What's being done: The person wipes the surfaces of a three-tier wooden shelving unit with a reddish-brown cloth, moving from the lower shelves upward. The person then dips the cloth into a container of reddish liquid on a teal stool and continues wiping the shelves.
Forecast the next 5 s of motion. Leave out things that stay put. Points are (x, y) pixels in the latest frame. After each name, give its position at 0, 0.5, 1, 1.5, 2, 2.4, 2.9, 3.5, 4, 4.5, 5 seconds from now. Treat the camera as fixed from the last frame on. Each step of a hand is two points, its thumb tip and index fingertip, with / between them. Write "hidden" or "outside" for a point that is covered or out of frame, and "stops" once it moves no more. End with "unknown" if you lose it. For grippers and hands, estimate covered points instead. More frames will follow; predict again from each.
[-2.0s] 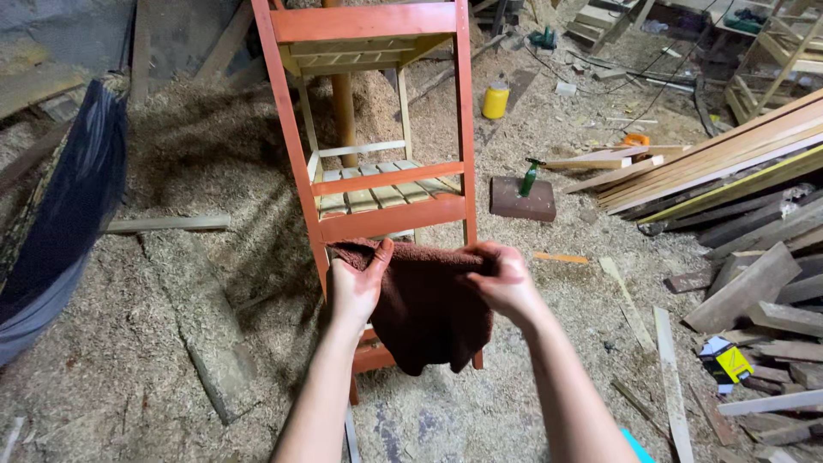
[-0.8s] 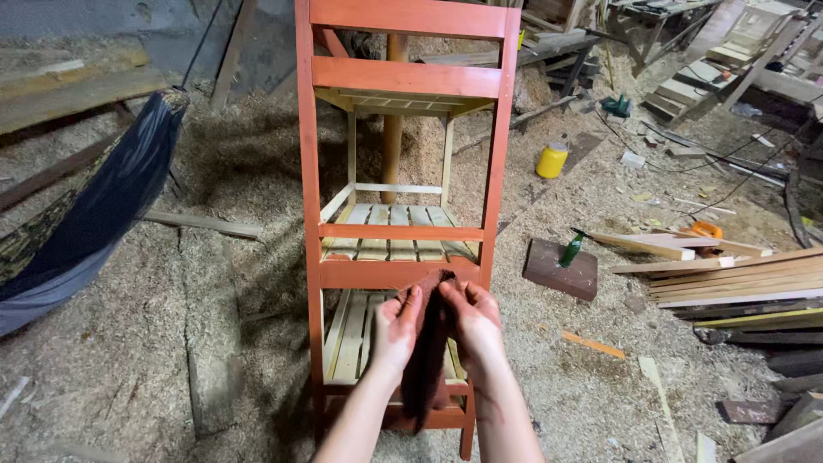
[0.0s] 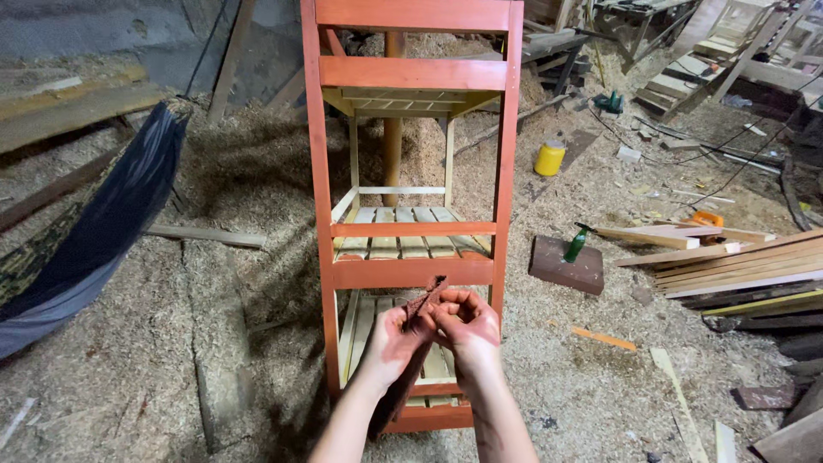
reddish-brown cloth: (411, 354) (439, 355) (433, 346) (443, 347) (444, 343) (424, 328) (404, 336) (408, 340) (394, 334) (427, 344) (432, 344)
left hand: (432, 321)/(433, 322) (423, 301)/(424, 314) (401, 294)/(408, 296) (417, 301)/(422, 278) (425, 332)/(407, 286) (390, 334)/(422, 333) (376, 319)/(416, 310) (374, 329)/(418, 314) (397, 305)/(408, 297) (379, 310)/(400, 299) (379, 315)/(416, 317)
right hand: (434, 307)/(441, 297) (472, 309)/(469, 292) (465, 303)/(474, 285) (474, 305)/(464, 289) (468, 299)/(456, 294) (449, 294)/(434, 290) (423, 339)/(412, 315) (438, 345)/(436, 307) (419, 319)/(423, 307) (448, 313)/(427, 316) (457, 311)/(432, 311)

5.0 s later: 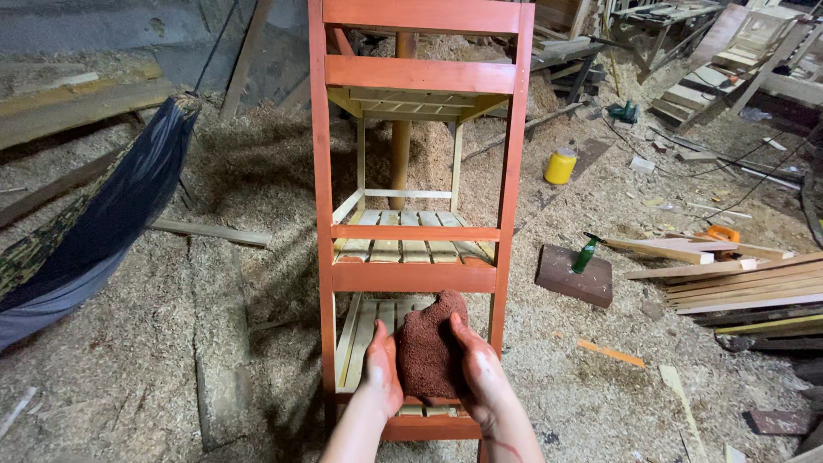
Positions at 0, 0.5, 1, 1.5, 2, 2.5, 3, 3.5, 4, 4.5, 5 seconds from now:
reddish-brown cloth: (430, 350) (416, 352) (423, 343) (421, 337) (427, 323) (434, 350) (426, 344) (432, 313) (398, 328) (404, 341) (415, 350)
left hand: (377, 317)/(415, 320) (393, 331)/(422, 327) (412, 349)/(433, 339) (420, 341)/(431, 341) (409, 317)/(420, 314) (402, 333)/(432, 343) (424, 350)/(438, 345) (384, 310)/(378, 301) (356, 320)/(398, 305) (392, 352)/(415, 335) (404, 346)/(419, 342)
right hand: (456, 316)/(430, 315) (440, 317)/(416, 322) (443, 337)/(430, 315) (440, 334)/(450, 301) (427, 327)/(427, 316) (450, 325)/(439, 317) (449, 320)/(431, 312) (455, 293)/(440, 287) (420, 306)/(407, 295) (417, 331)/(419, 309) (452, 329)/(414, 341)

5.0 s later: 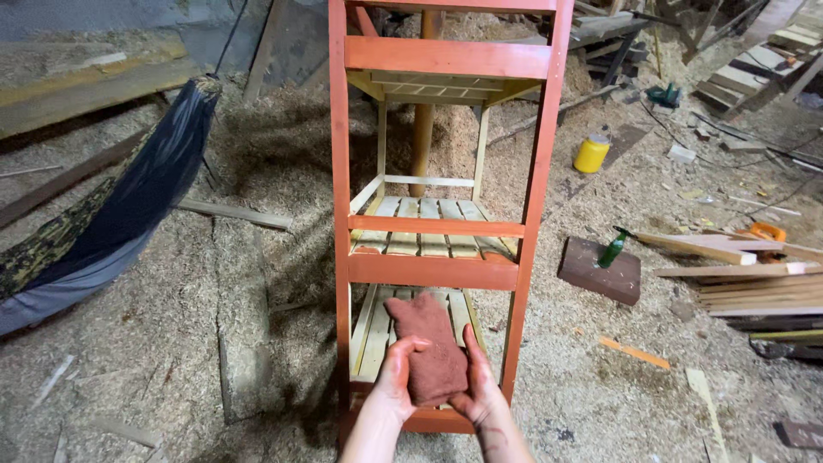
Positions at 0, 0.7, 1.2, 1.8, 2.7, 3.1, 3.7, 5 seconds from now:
reddish-brown cloth: (431, 347) (410, 335) (414, 326) (416, 342) (432, 350) (463, 359) (494, 351) (507, 344)
left hand: (420, 344)/(435, 339) (408, 349)/(388, 310) (417, 333)/(392, 300) (407, 326)/(422, 314) (420, 333)/(440, 335) (455, 351)/(460, 350) (485, 326)/(500, 338) (492, 324)/(506, 319)
right hand: (470, 328)/(430, 336) (427, 325)/(433, 309) (423, 321)/(425, 295) (423, 338)/(428, 310) (424, 360)/(448, 341) (456, 392)/(480, 344) (528, 355)/(530, 338) (522, 363)/(527, 328)

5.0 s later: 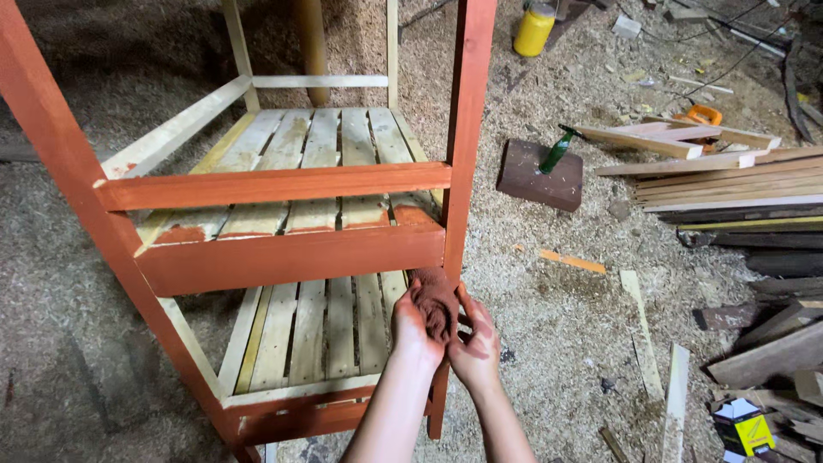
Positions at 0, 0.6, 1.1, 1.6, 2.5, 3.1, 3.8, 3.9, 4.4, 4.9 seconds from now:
reddish-brown cloth: (436, 306) (429, 329) (425, 288) (430, 288) (430, 286) (407, 313) (426, 355) (424, 376) (430, 318) (377, 344)
left hand: (416, 281)/(434, 272) (423, 305)/(427, 312) (409, 261)/(417, 275) (411, 261)/(432, 251) (414, 254)/(433, 251) (397, 291)/(404, 288) (430, 339)/(425, 343) (431, 348)/(421, 350) (431, 311)/(419, 297) (395, 356)/(390, 352)
right hand: (455, 330)/(460, 286) (478, 327)/(464, 279) (475, 343)/(464, 302) (449, 355)/(452, 306) (446, 361)/(453, 305) (468, 350)/(471, 309) (462, 370)/(461, 326) (463, 369)/(463, 325) (474, 372)/(473, 328) (476, 382)/(471, 343)

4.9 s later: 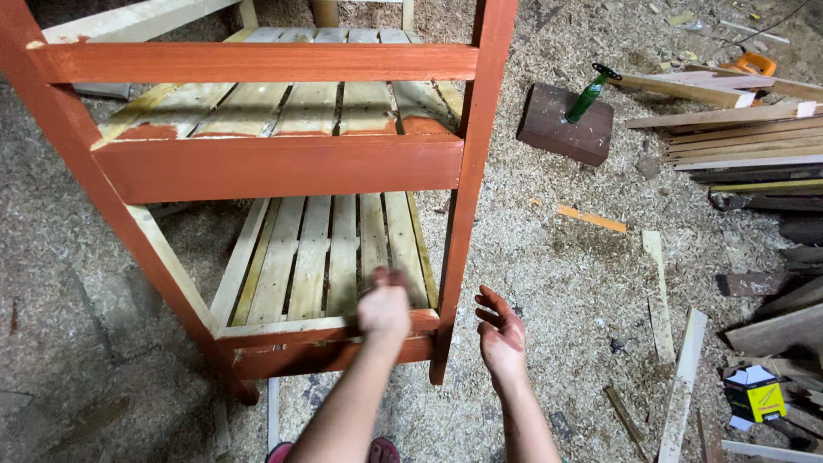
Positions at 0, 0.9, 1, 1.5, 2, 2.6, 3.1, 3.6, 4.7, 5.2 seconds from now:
reddish-brown cloth: (382, 286) (437, 321) (436, 312) (433, 320) (419, 343) (418, 314) (417, 323) (425, 328) (409, 337) (424, 329)
left hand: (401, 298)/(395, 295) (434, 304)/(430, 302) (435, 299)/(430, 297) (437, 314)/(425, 303) (422, 328)/(410, 317) (419, 316)/(412, 302) (408, 312)/(395, 295) (377, 339)/(377, 322) (390, 328)/(389, 317) (370, 354)/(361, 342)
right hand: (485, 327)/(483, 288) (465, 350)/(462, 301) (463, 350)/(462, 302) (466, 352)/(453, 311) (473, 356)/(460, 303) (419, 335)/(416, 320) (426, 319)/(420, 316) (439, 339)/(422, 337) (408, 367)/(411, 366) (425, 321)/(472, 312)

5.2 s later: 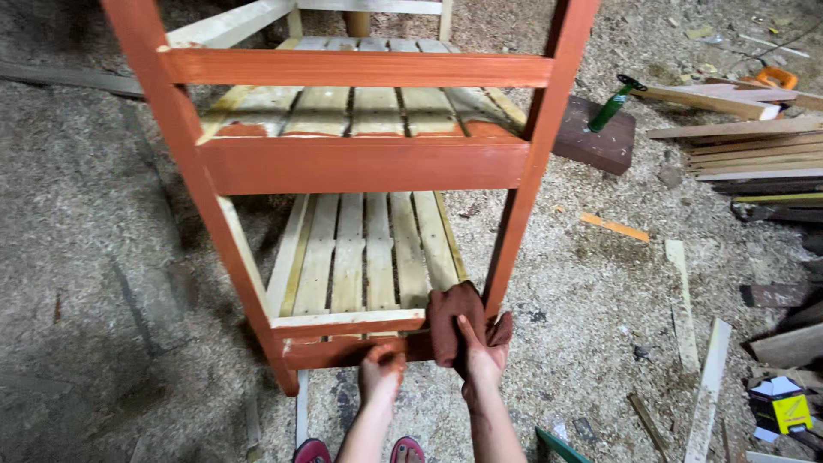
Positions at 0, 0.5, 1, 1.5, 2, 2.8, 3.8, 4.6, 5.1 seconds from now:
reddish-brown cloth: (460, 327) (330, 331) (475, 297) (306, 325) (381, 319) (315, 310) (287, 257) (288, 236) (277, 231)
left hand: (407, 350)/(397, 339) (301, 350)/(305, 344) (336, 353)/(322, 338) (308, 344)/(316, 334) (343, 307)/(349, 309) (281, 319)/(269, 308) (260, 240)/(253, 246) (269, 240)/(257, 245) (253, 247)/(248, 245)
right hand: (463, 319)/(507, 312) (331, 337)/(347, 322) (468, 326)/(489, 298) (327, 332)/(326, 310) (402, 317)/(397, 304) (307, 298)/(328, 278) (295, 289)/(293, 248) (289, 262)/(289, 227) (277, 262)/(282, 213)

